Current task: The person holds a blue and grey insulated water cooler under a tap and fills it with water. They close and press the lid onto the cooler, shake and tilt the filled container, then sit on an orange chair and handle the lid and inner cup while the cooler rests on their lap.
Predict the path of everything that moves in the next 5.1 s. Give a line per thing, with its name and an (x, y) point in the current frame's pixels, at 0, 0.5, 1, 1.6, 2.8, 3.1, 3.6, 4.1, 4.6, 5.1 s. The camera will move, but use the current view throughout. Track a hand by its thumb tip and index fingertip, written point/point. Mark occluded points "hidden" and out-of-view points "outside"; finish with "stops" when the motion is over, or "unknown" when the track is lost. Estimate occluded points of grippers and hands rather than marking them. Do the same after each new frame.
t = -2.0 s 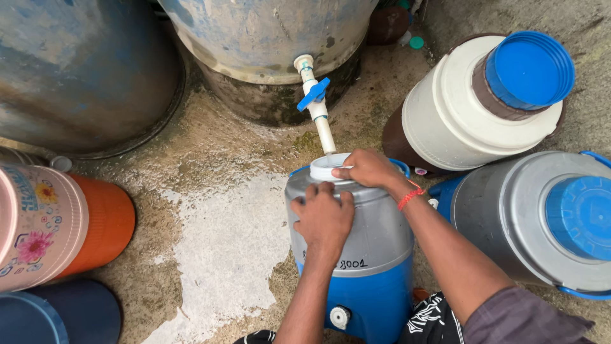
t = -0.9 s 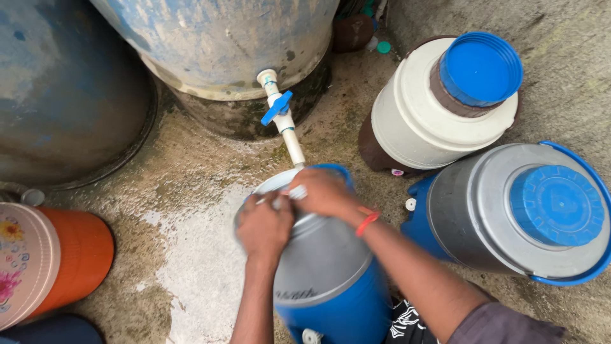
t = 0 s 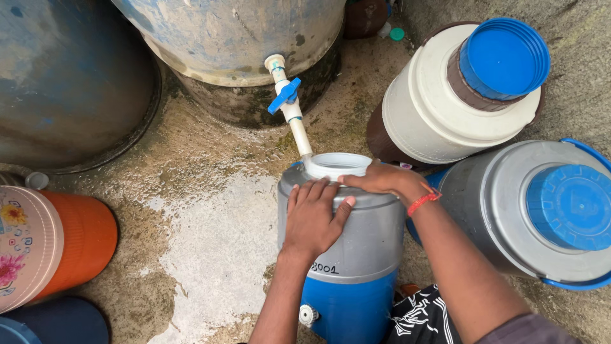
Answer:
open grey and blue water cooler: (344, 244) (330, 253) (334, 246) (328, 251) (333, 256) (330, 241) (338, 250) (326, 250) (318, 256) (337, 253)
left hand: (349, 198)/(335, 179) (288, 181)/(283, 197) (324, 188)/(303, 191) (325, 214)/(296, 217) (337, 221)/(303, 251) (337, 196)/(302, 195) (362, 221)/(327, 229) (333, 220)/(294, 209) (297, 192)/(283, 224) (333, 194)/(315, 231)
right hand: (340, 182)/(362, 176) (308, 210)/(343, 168) (330, 182)/(356, 161) (329, 207)/(352, 195) (352, 221)/(362, 222) (323, 186)/(348, 200) (355, 200)/(368, 204) (327, 230)/(326, 191) (313, 253)/(312, 196) (350, 238)/(361, 201)

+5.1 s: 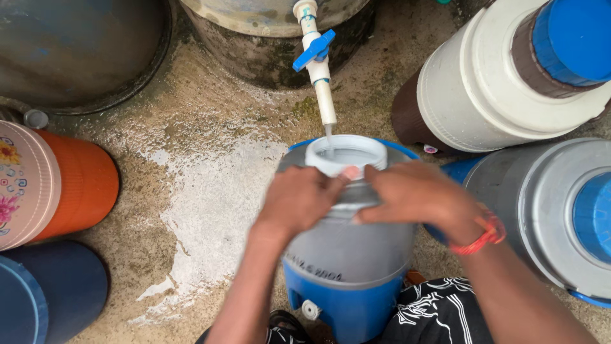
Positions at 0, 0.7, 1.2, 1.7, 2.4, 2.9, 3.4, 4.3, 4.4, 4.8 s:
open grey and blue water cooler: (346, 234) (340, 237) (343, 241) (340, 242) (342, 243) (336, 241) (339, 225) (326, 229) (330, 227) (331, 228)
left hand: (351, 172)/(325, 209) (335, 162)/(322, 176) (336, 160)/(328, 174) (330, 151)/(317, 177) (334, 150)/(323, 143) (324, 148)/(316, 152) (326, 153)/(308, 143) (323, 163)/(303, 150) (342, 162)/(316, 149) (330, 155)/(312, 158)
right hand: (363, 222)/(378, 183) (348, 159)/(352, 147) (339, 169)/(346, 173) (334, 169)/(352, 174) (332, 175)/(339, 170) (326, 173)/(337, 165) (352, 152)/(356, 137) (319, 166)/(316, 154) (331, 165)/(331, 154) (332, 159)/(335, 159)

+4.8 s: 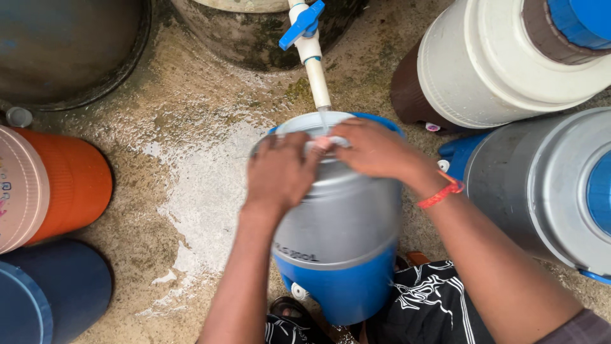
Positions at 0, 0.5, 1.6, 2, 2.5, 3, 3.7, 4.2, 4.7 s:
open grey and blue water cooler: (332, 215) (329, 217) (330, 205) (328, 205) (324, 220) (326, 220) (351, 239) (342, 195) (335, 207)
left hand: (326, 140)/(309, 143) (312, 64)/(286, 50) (328, 35)/(304, 13) (328, 39)/(298, 16) (303, 67)/(284, 51) (292, 260)/(288, 255) (359, 301)/(353, 300) (364, 306)/(357, 304) (353, 297)/(348, 301)
right hand: (330, 143)/(333, 143) (318, 160)/(327, 141) (327, 167)/(331, 148) (327, 159)/(332, 145) (317, 164)/(323, 148) (315, 203)/(329, 185) (322, 207)/(347, 205) (314, 192)/(338, 187) (306, 236)/(319, 233)

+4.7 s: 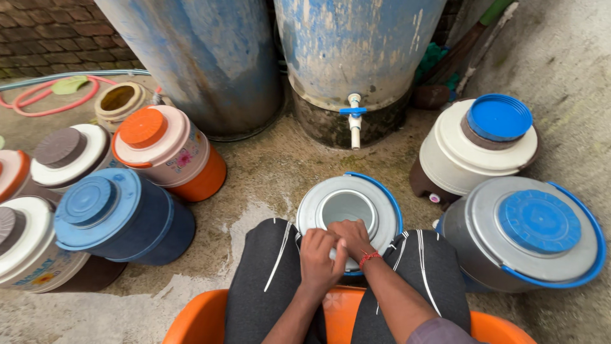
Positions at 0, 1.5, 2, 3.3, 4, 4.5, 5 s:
open grey and blue water cooler: (348, 220) (319, 212) (322, 213) (356, 217) (312, 193) (312, 198) (344, 201)
left hand: (342, 241)/(338, 242) (282, 187)/(276, 188) (290, 191)/(289, 196) (358, 188)/(358, 184) (327, 174)/(332, 162) (304, 180)/(260, 168) (331, 197)/(304, 189)
right hand: (324, 233)/(333, 237) (368, 177)/(378, 179) (344, 196)/(360, 175) (374, 196)/(391, 186) (355, 199)/(368, 171) (360, 188)/(373, 176) (379, 177)/(391, 184)

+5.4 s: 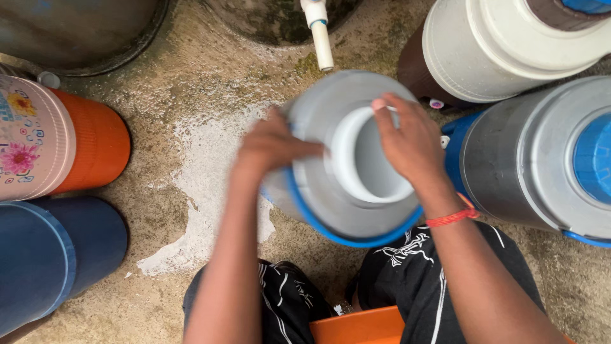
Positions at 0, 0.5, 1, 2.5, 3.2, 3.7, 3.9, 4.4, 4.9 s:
open grey and blue water cooler: (346, 161) (323, 167) (302, 154) (326, 169) (302, 168) (265, 159) (274, 168) (265, 176) (264, 172)
left hand: (327, 145)/(275, 119) (285, 102)/(254, 121) (242, 95)/(232, 119) (245, 100)/(243, 119) (275, 126)/(233, 104) (215, 121)/(189, 140) (233, 133)/(195, 142) (217, 151)/(174, 166) (226, 151)/(201, 140)
right hand: (379, 104)/(391, 96) (382, 104)/(384, 112) (349, 129)/(390, 104) (381, 94)/(377, 86) (348, 118)/(375, 109) (314, 142)/(346, 117) (321, 131)/(353, 131) (322, 134)/(350, 126) (276, 140)/(291, 115)

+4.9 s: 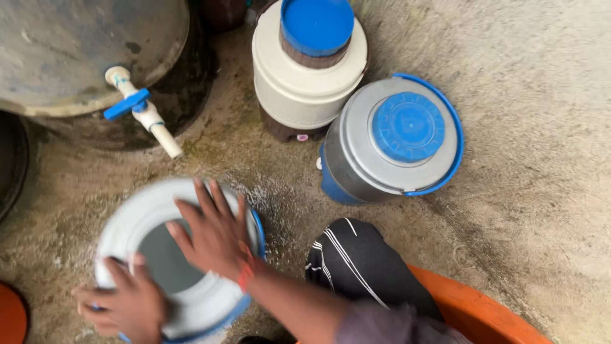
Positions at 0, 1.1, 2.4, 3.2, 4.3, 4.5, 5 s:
open grey and blue water cooler: (180, 260) (196, 234) (227, 235) (210, 235) (224, 223) (240, 213) (227, 219)
left hand: (133, 261)/(106, 263) (185, 208)/(164, 191) (225, 264)/(185, 221) (194, 232)/(163, 215) (234, 216)/(181, 193) (249, 215)/(211, 182) (206, 210)/(185, 213)
right hand: (173, 228)/(180, 199) (202, 204)/(217, 177) (259, 215)/(237, 182) (243, 219)/(225, 183) (260, 186)/(256, 161) (277, 178)/(287, 151) (263, 193)/(259, 159)

